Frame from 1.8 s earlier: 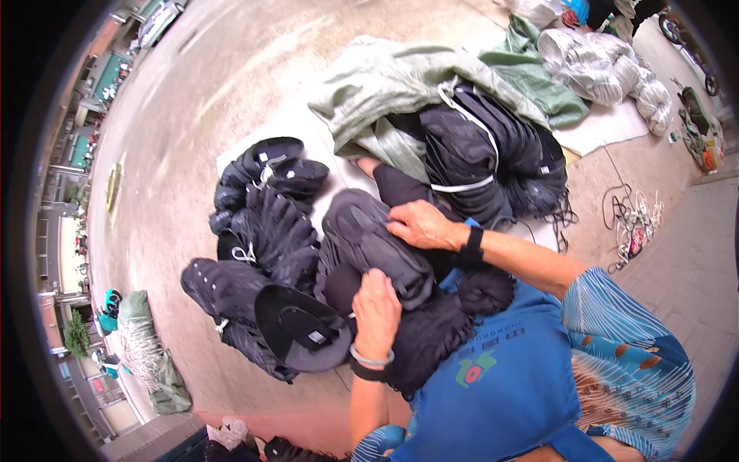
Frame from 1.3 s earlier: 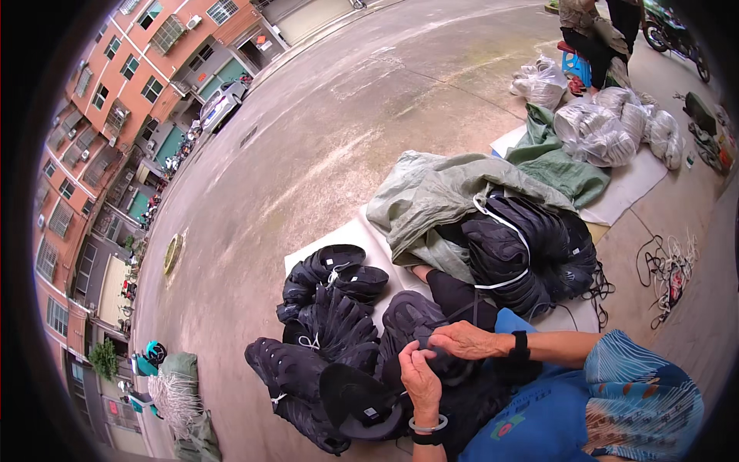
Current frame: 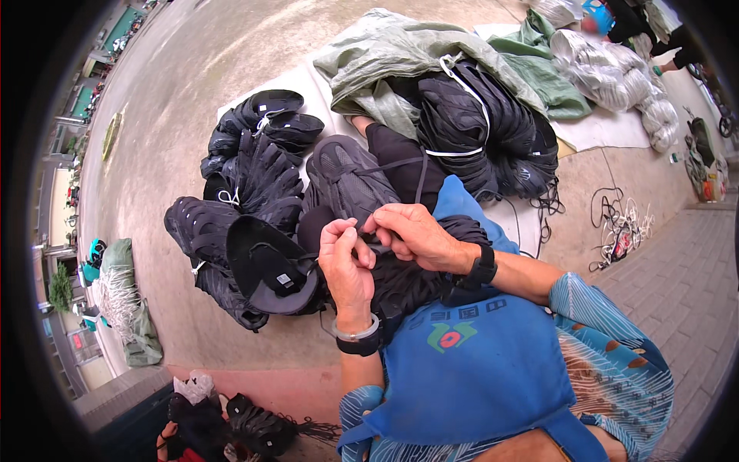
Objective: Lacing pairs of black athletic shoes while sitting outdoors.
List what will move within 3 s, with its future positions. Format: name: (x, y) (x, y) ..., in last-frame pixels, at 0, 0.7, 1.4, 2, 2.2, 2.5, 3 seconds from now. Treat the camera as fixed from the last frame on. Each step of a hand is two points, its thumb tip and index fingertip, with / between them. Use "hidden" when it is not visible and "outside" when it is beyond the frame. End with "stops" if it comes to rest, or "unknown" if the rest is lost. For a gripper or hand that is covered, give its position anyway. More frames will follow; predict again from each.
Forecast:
left hand: (349, 231)/(348, 226) (364, 242)/(369, 224) (386, 242)/(386, 226) (366, 235)/(367, 226) (369, 236)/(372, 226) stops
right hand: (379, 213)/(370, 230) (372, 222)/(365, 239) (383, 207)/(371, 221) (380, 229)/(385, 248) (380, 232)/(384, 252) (378, 234)/(385, 256) (379, 234)/(378, 225)

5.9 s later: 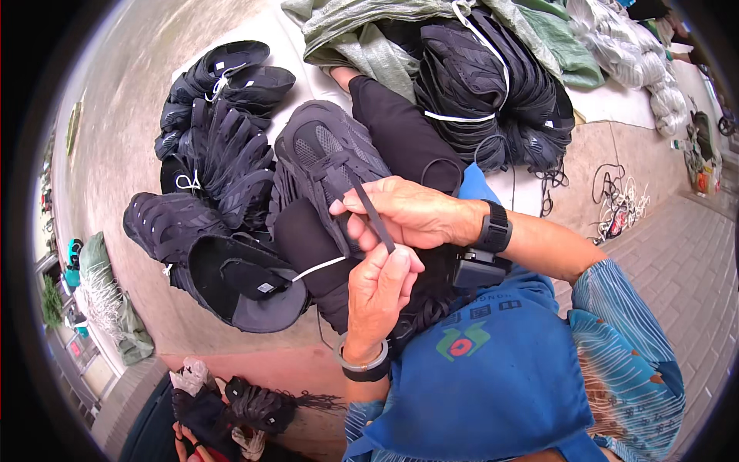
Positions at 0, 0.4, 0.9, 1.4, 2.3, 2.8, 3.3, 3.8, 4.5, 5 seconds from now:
dark gray flat shoelace: (367, 208) (343, 173) (343, 166) (341, 172) (342, 172) (344, 166) (335, 167) (337, 169) (334, 171) (320, 175)
dark gray athletic shoe upper: (333, 171) (333, 171) (333, 171) (333, 171) (333, 171) (333, 171) (333, 171) (333, 171) (347, 181) (338, 182)
left hand: (395, 251)/(412, 269) (224, 373)/(225, 359) (224, 452)/(224, 452) (242, 295)/(237, 275) (265, 227)/(254, 208) (313, 213)/(314, 211) (303, 193)/(302, 196) (312, 185)/(314, 193) (319, 189)/(309, 186) (320, 203)/(310, 186)
right hand: (350, 196)/(343, 216) (414, 134)/(424, 149) (458, 78)/(461, 83) (406, 221)/(404, 201) (385, 168)/(381, 153) (403, 128)/(401, 119) (418, 194)/(420, 182) (428, 190)/(421, 181) (376, 165)/(376, 158) (355, 177)/(361, 166)

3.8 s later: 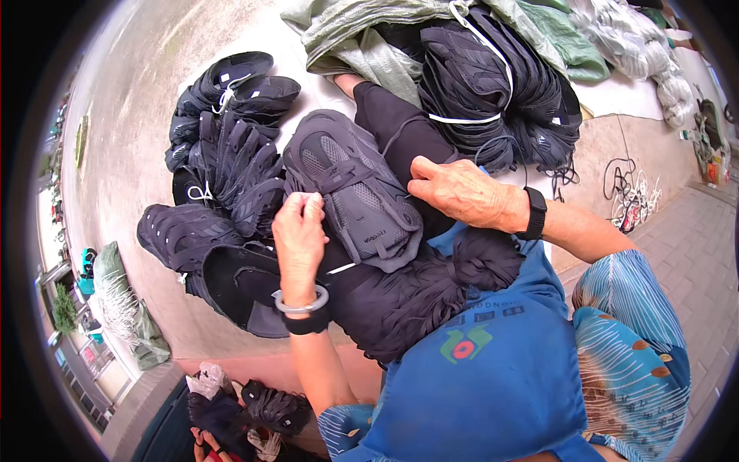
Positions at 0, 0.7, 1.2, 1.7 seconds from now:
dark gray flat shoelace: (341, 181) (337, 184) (324, 188) hidden
left hand: (318, 198)/(321, 205) (323, 202)/(315, 200) (326, 215)/(315, 199) (339, 207)/(324, 197)
right hand: (431, 197)/(423, 189) (379, 176)/(378, 168) (359, 188)/(365, 177) (354, 197)/(365, 174)

